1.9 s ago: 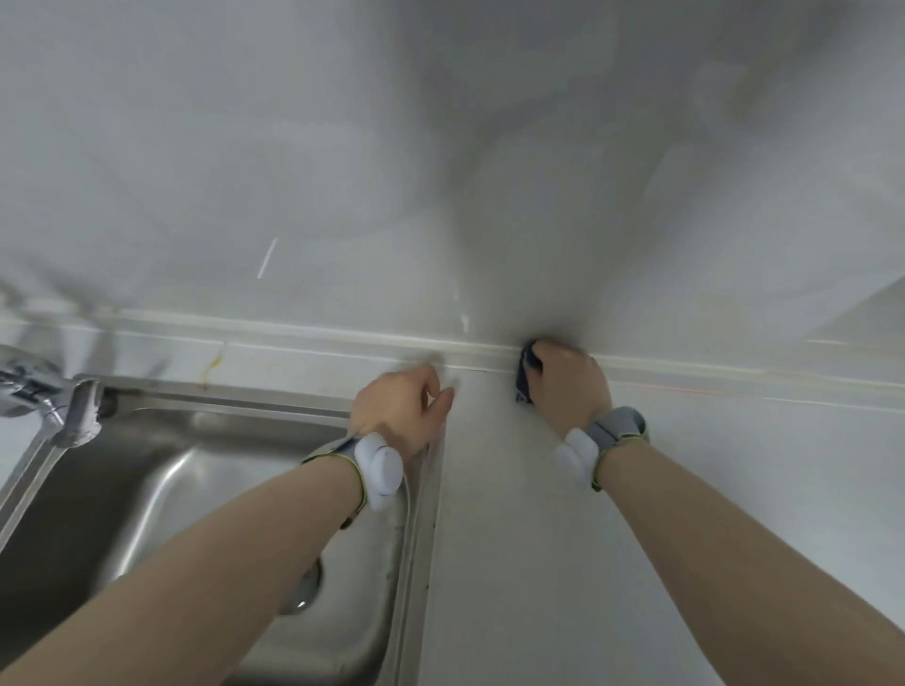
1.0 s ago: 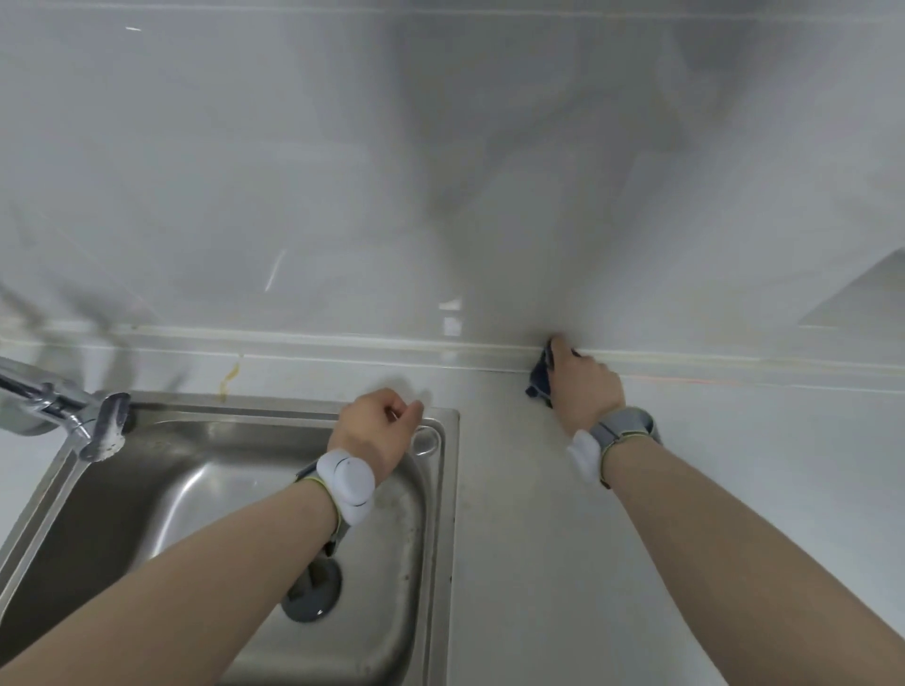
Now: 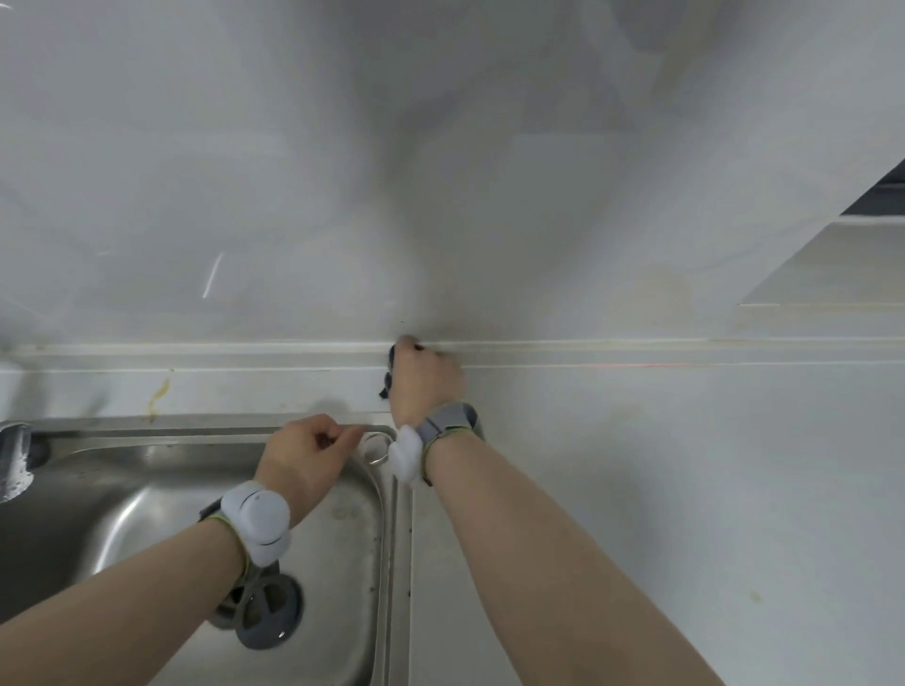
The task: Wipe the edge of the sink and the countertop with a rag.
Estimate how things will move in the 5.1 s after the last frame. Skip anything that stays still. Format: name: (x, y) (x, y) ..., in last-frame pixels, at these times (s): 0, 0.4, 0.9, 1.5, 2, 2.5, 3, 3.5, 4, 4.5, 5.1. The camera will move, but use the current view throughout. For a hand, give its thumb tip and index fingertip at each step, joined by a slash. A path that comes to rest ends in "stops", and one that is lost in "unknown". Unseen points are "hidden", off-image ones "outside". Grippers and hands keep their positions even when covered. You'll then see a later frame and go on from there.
dark blue rag: (392, 371) (497, 372) (575, 367) (348, 370) (149, 376) (201, 379) (373, 378) (170, 383) (379, 377) (364, 350) (265, 348)
left hand: (358, 427)/(341, 455) (373, 416)/(365, 441) (392, 424)/(384, 443) (213, 449)/(214, 450) (105, 451)/(117, 436) (133, 464)/(136, 451) (182, 439)/(189, 428) (140, 453)/(151, 444) (180, 466)/(188, 456) (196, 469)/(201, 462) (187, 489)/(189, 491)
right hand: (405, 379)/(417, 347) (494, 382)/(506, 363) (575, 383)/(577, 373) (345, 383)/(352, 374) (155, 391)/(156, 381) (214, 384)/(223, 382) (377, 382)/(389, 370) (188, 389)/(193, 375) (385, 389)/(397, 376) (360, 363)/(367, 372) (254, 364)/(270, 356)

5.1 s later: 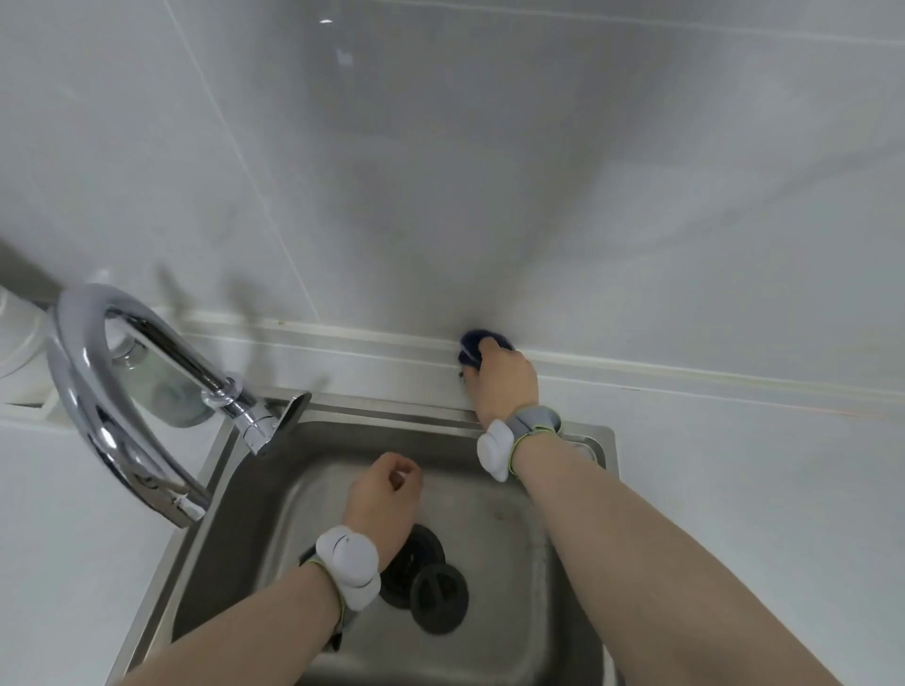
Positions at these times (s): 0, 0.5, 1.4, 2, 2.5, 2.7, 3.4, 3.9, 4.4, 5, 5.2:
dark blue rag: (479, 348) (570, 362) (626, 386) (653, 397) (585, 385) (616, 367) (627, 371) (713, 382) (567, 358) (754, 380) (668, 371)
left hand: (415, 471)/(419, 473) (485, 438)/(491, 439) (566, 389)/(560, 382) (544, 394)/(516, 397) (541, 399)/(517, 416) (541, 402)/(506, 416) (532, 403)/(502, 416) stops
right hand: (469, 362)/(481, 356) (568, 379)/(571, 357) (623, 401)/(628, 392) (651, 402)/(662, 401) (583, 392)/(591, 385) (621, 374)/(627, 361) (623, 386)/(634, 374) (719, 387)/(720, 377) (563, 369)/(570, 358) (740, 388)/(757, 387) (651, 379)/(662, 372)

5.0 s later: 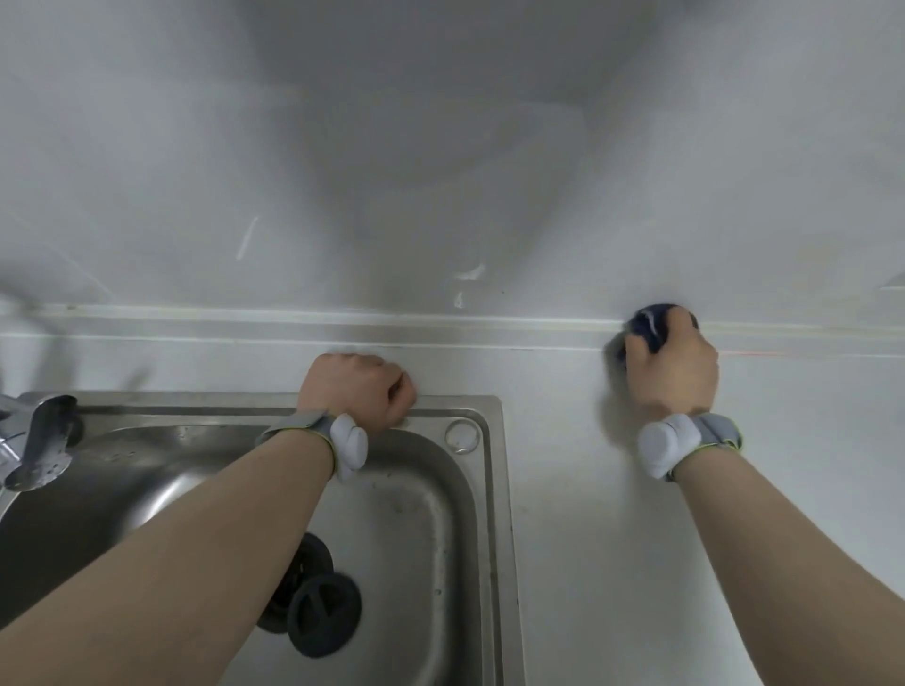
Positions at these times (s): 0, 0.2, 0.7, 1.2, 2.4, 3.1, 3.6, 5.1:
dark blue rag: (651, 325) (556, 324) (526, 328) (605, 332) (447, 341) (597, 348) (459, 340) (494, 322)
right hand: (636, 336)/(654, 333) (538, 336)/(550, 326) (507, 353)/(525, 330) (588, 336)/(599, 339) (431, 354)/(436, 353) (592, 353)/(594, 349) (443, 350)/(454, 348) (478, 323)/(492, 328)

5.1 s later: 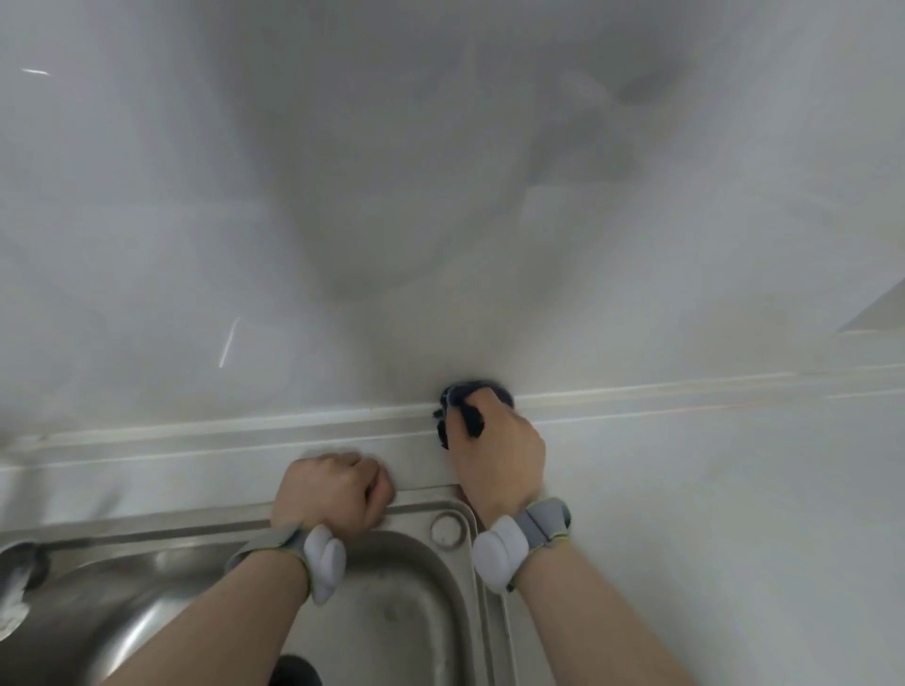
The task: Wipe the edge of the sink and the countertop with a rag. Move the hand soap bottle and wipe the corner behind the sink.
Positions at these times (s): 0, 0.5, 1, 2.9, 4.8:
dark blue rag: (467, 406) (423, 410) (519, 436) (186, 421) (126, 450)
left hand: (385, 474)/(359, 492) (382, 473)/(351, 496) (301, 474)/(271, 508) (247, 539)/(233, 551) outside
right hand: (451, 409)/(465, 412) (413, 411)/(429, 416) (519, 441)/(528, 441) (206, 432)/(196, 425) (107, 446)/(134, 432)

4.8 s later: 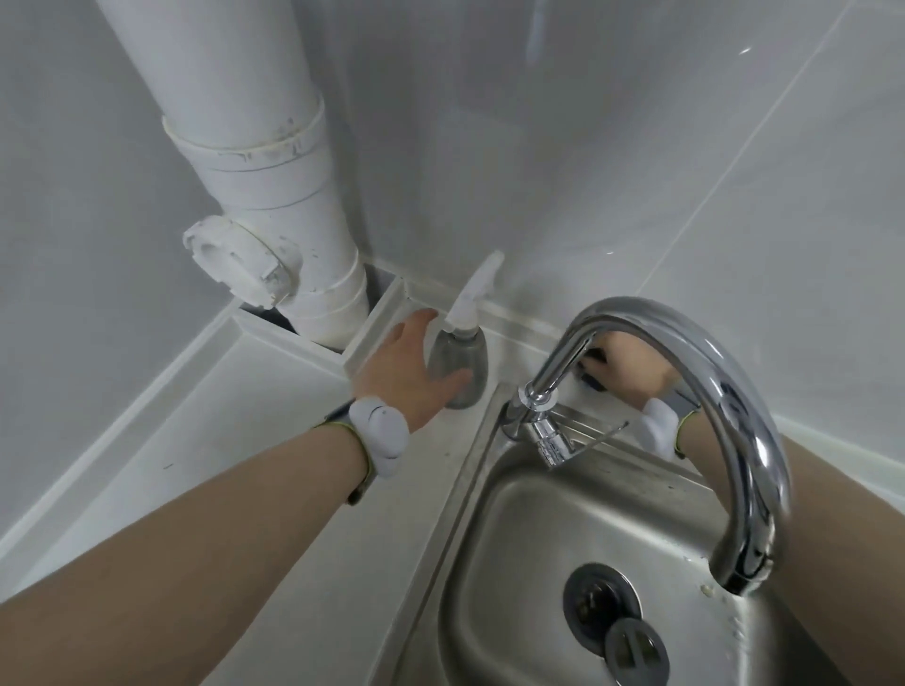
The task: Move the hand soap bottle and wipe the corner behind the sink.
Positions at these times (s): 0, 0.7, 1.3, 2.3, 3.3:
dark blue rag: (591, 366) (626, 376) (681, 433) outside outside
clear hand soap bottle with white nozzle: (458, 355) (461, 400) (561, 566) outside outside
left hand: (469, 368)/(435, 308) (478, 413)/(461, 365) (587, 610)/(585, 533) outside outside
right hand: (589, 359)/(592, 353) (629, 394)/(626, 386) (676, 447)/(667, 431) outside outside

